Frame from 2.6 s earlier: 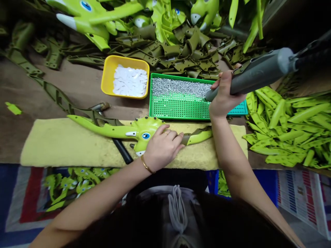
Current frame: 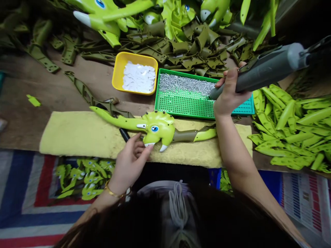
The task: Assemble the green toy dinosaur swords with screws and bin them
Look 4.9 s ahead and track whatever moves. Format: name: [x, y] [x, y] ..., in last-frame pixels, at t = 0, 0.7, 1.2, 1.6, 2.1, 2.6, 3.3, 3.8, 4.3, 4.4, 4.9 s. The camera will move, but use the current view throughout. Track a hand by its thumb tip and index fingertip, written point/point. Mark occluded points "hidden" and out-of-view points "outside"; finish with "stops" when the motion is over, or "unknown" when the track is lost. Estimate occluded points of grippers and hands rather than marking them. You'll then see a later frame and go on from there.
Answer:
green toy dinosaur sword: [157, 129] [172, 128] [173, 130] [175, 129] [176, 127] [180, 129] stops
grey electric screwdriver: [257, 73] [265, 160] [262, 142] [256, 73] [299, 77] [255, 72] [263, 67] [255, 69] [252, 68] [253, 68] [264, 95]
left hand: [151, 145]/[141, 134] [175, 139]/[164, 135] [173, 139]/[165, 136] [175, 142]/[167, 138] [177, 143]/[165, 138] [180, 143]/[169, 138] stops
right hand: [232, 71]/[237, 64] [229, 167]/[243, 135] [221, 145]/[230, 118] [230, 69]/[234, 67] [255, 75]/[266, 58] [229, 72]/[233, 67] [236, 68]/[243, 58] [231, 70]/[233, 71] [222, 69]/[231, 58] [222, 70]/[230, 60] [262, 88]/[268, 64]

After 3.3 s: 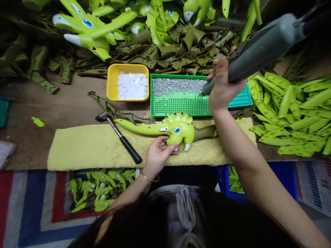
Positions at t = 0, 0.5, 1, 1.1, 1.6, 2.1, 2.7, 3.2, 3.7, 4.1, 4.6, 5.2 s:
grey electric screwdriver: [251, 56] [242, 59] [240, 59] [241, 58] [252, 84] [236, 103] [236, 57] [231, 113] [236, 74] [239, 52] [228, 55] [191, 114]
left hand: [179, 144]/[170, 139] [179, 144]/[170, 140] [180, 144]/[170, 139] [180, 144]/[170, 139] [180, 143]/[170, 139] [179, 143]/[170, 139] [179, 143]/[171, 140] [182, 151]/[172, 139] stops
right hand: [223, 62]/[230, 50] [217, 64]/[221, 64] [210, 65]/[218, 52] [210, 66]/[218, 55] [248, 78]/[251, 53] [194, 121]/[201, 95] [208, 64]/[216, 53] [236, 109]/[232, 78] unknown

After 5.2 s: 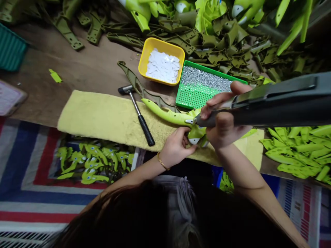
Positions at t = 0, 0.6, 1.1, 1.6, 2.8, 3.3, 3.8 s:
green toy dinosaur sword: [197, 127] [201, 125] [202, 126] [198, 137] [200, 131] [189, 130] [195, 130]
grey electric screwdriver: [272, 103] [288, 58] [271, 54] [260, 100] [235, 78] [240, 81] [238, 67]
left hand: [196, 146]/[191, 133] [189, 146]/[181, 131] [168, 115]/[160, 108] [175, 121]/[166, 116] [165, 114]/[159, 112] [167, 115]/[162, 113] [163, 117]/[157, 113]
right hand: [217, 122]/[235, 87] [249, 50]/[257, 40] [241, 51]/[248, 41] [200, 120]/[214, 86] [190, 76]/[201, 62] [157, 92]/[170, 49] [168, 79]/[174, 54]

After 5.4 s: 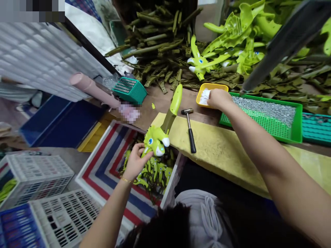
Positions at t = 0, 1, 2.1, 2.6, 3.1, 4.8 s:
green toy dinosaur sword: [157, 138] [165, 120] [166, 141] [157, 155] [153, 164] [128, 171]
small black-handled hammer: [190, 130] [190, 130] [190, 130] [191, 129] [191, 128] [209, 129]
left hand: [154, 152]/[146, 147] [166, 138]/[163, 136] [166, 155]/[157, 149] [155, 167]/[147, 163] [150, 176]/[144, 170] [136, 176]/[128, 179]
right hand: [209, 101]/[209, 99] [184, 125]/[186, 127] [183, 111]/[189, 116] [180, 135]/[187, 129] [199, 137]/[194, 126] [209, 144]/[210, 131]

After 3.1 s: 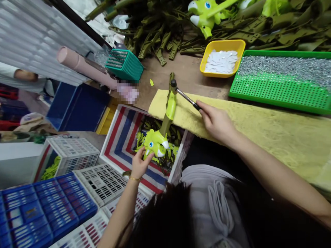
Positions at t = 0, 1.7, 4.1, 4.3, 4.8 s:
green toy dinosaur sword: [156, 143] [136, 148] hidden hidden hidden
small black-handled hammer: [192, 103] [218, 102] [200, 102] stops
green dinosaur half shell: hidden hidden outside outside [321, 120]
left hand: [154, 153]/[148, 148] [144, 153]/[138, 156] [327, 165]/outside outside [305, 117]/[282, 105]
right hand: [201, 112]/[196, 100] [213, 119]/[215, 104] outside outside outside

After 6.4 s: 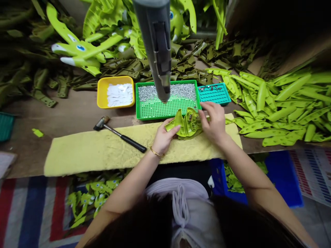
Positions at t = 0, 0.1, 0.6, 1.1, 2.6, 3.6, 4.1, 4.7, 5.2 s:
green dinosaur half shell: [189, 124] [189, 124] [198, 140] [192, 130] [192, 128] [182, 138] [180, 137] [179, 137] [175, 140]
long olive plastic blade piece: hidden hidden hidden hidden [121, 141] [141, 147] [144, 143] [143, 140] [141, 141]
left hand: [182, 126]/[177, 119] [184, 131]/[178, 120] [199, 119]/[196, 116] [162, 137]/[158, 125] [80, 162]/[72, 158] [171, 148]/[171, 135] [170, 146]/[174, 134] [169, 145]/[173, 135] [138, 139]/[138, 141]
right hand: [196, 113]/[195, 106] [195, 109]/[196, 106] [210, 137]/[208, 135] [199, 138]/[200, 133] [197, 138]/[199, 132] [192, 138]/[187, 131] [183, 139]/[179, 132] stops

